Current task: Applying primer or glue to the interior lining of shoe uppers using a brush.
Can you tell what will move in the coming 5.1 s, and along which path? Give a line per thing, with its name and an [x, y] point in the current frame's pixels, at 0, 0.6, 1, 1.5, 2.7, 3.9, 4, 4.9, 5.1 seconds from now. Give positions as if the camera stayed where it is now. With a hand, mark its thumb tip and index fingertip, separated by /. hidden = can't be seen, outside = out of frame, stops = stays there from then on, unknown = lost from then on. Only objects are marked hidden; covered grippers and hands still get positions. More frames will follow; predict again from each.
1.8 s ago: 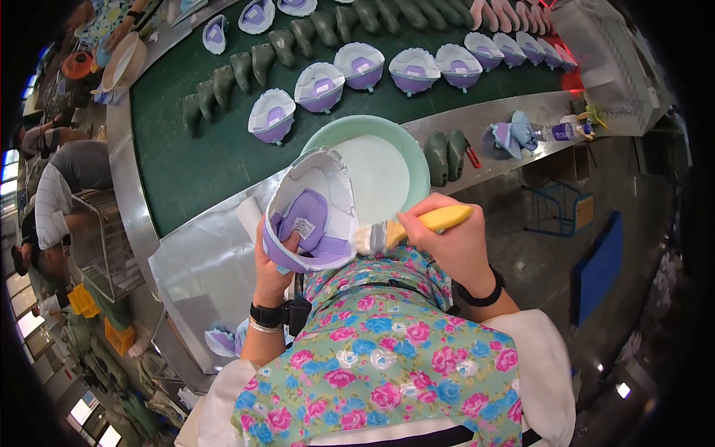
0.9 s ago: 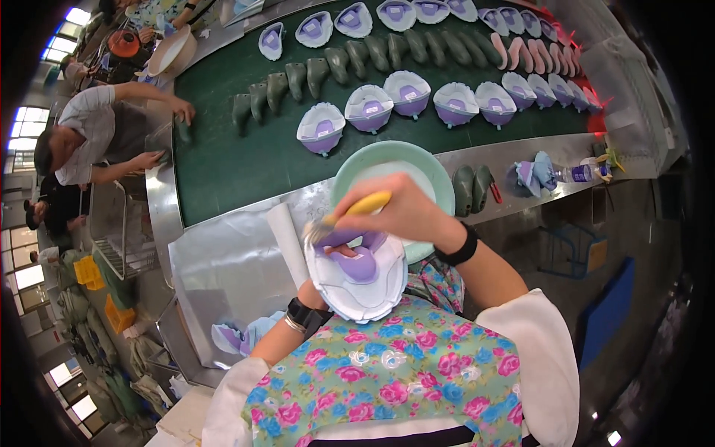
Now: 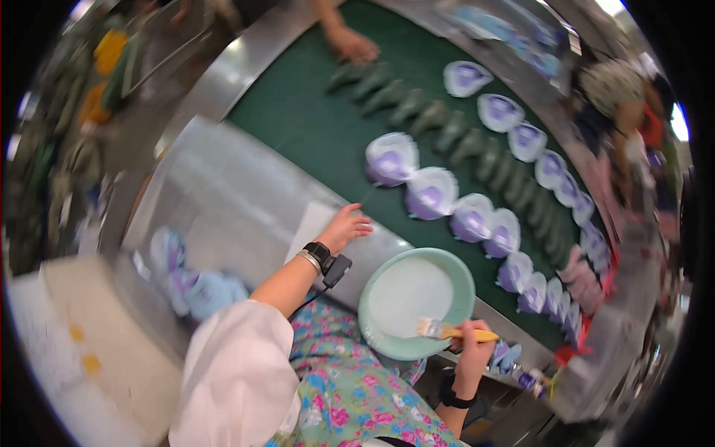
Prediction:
yellow-handled brush: [456, 332] [423, 313] [427, 328] [405, 298] [417, 311] [437, 333] [428, 334] [393, 302] [426, 288]
purple and light blue shoe upper: hidden [213, 293] [244, 221] [294, 182] [311, 314] [375, 303] [376, 294] [347, 307] [355, 305]
purple and light blue shoe upper: hidden [204, 289] [231, 221] [254, 154] [236, 136] stops
purple and light blue shoe upper: hidden [195, 284] [219, 222] [230, 161] [226, 144] stops
light blue shoe upper: hidden [237, 313] [272, 233] [234, 258] stops
left hand: [361, 217]/[359, 206] [212, 294]/[223, 289] [239, 227]/[256, 226] [276, 176]/[261, 168] [298, 317]/[306, 281] [348, 296]/[363, 277] [348, 290]/[364, 267] [364, 266]/[368, 272] [347, 276]/[348, 285]
right hand: [467, 323]/[462, 331] [427, 283]/[418, 304] [435, 299]/[422, 313] [403, 270]/[393, 286] [403, 299]/[407, 294] [436, 331]/[437, 329] [428, 330]/[427, 330] [388, 310]/[391, 301] [425, 285]/[425, 288]

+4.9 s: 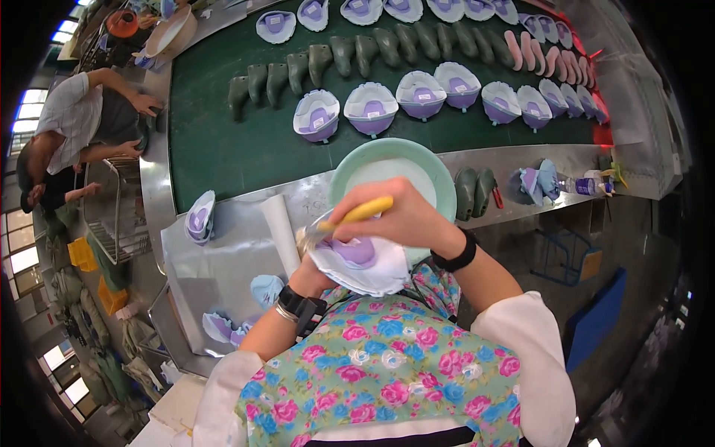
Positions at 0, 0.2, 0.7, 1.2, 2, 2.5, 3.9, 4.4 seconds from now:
yellow-handled brush: [344, 220] [390, 186] [388, 194] [322, 186] [253, 228] [282, 254] [368, 228] [392, 241]
purple and light blue shoe upper: [357, 255] [363, 248] [263, 144] [281, 132] stops
purple and light blue shoe upper: [201, 215] [201, 215] [201, 215] [208, 222] [223, 229] [257, 275] [339, 256] [330, 225]
purple and light blue shoe upper: [199, 226] [199, 226] [199, 226] [203, 233] [221, 221] stops
left hand: [339, 214]/[354, 215] [338, 232]/[348, 238] [268, 158]/[263, 151] [205, 233]/[199, 236] [237, 248]/[230, 233] [270, 275]/[246, 243] [322, 257]/[326, 240] [314, 236]/[308, 213]
right hand: [346, 229]/[342, 221] [384, 184]/[392, 186] [384, 186]/[391, 190] [305, 181]/[312, 190] [252, 245]/[247, 232] [275, 264]/[276, 256] [368, 235]/[366, 221] [382, 234]/[387, 243]

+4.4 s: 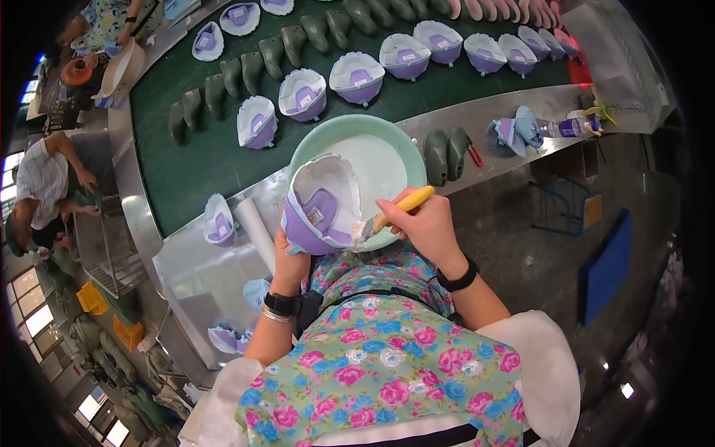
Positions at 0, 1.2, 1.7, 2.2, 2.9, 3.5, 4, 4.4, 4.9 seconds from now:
yellow-handled brush: [394, 211] [367, 184] [336, 186] [257, 230] [351, 187] [342, 198] [350, 213] [328, 234] [238, 268]
purple and light blue shoe upper: [323, 207] [251, 200] [226, 157] stops
purple and light blue shoe upper: [219, 221] [219, 221] [219, 221] [226, 207] [285, 308] [285, 262] [284, 241] [267, 229] [274, 282]
left hand: [308, 223]/[298, 198] [241, 220]/[247, 211] [229, 201]/[215, 196] [237, 224]/[232, 221] [289, 308]/[283, 280] [278, 276]/[273, 251] [277, 255]/[270, 227] [265, 242]/[255, 215] [273, 251]/[281, 260]
right hand: [382, 205]/[389, 215] [359, 178]/[369, 185] [326, 171]/[334, 175] [252, 237]/[235, 228] [337, 193]/[341, 187] [343, 203]/[345, 191] [345, 210]/[352, 210] [316, 234]/[329, 237] [244, 274]/[238, 263]

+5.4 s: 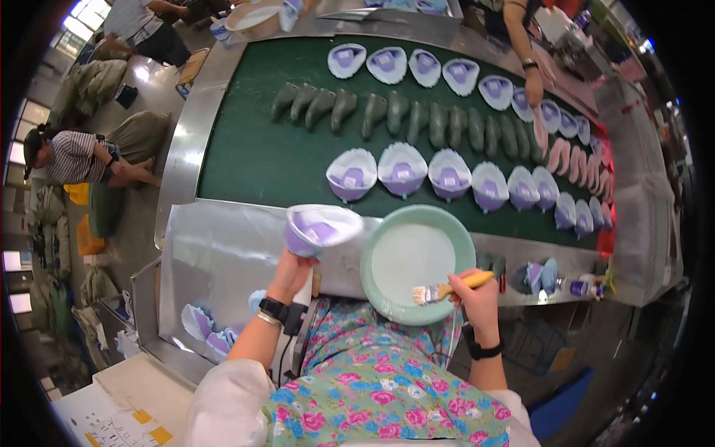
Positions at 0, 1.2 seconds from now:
yellow-handled brush: [451, 287] [333, 266]
purple and light blue shoe upper: [322, 229] [268, 170]
light blue shoe upper: [257, 302] [261, 275]
left hand: [305, 240]/[310, 232] [262, 279]/[269, 272]
right hand: [452, 278]/[454, 285] [319, 276]/[320, 265]

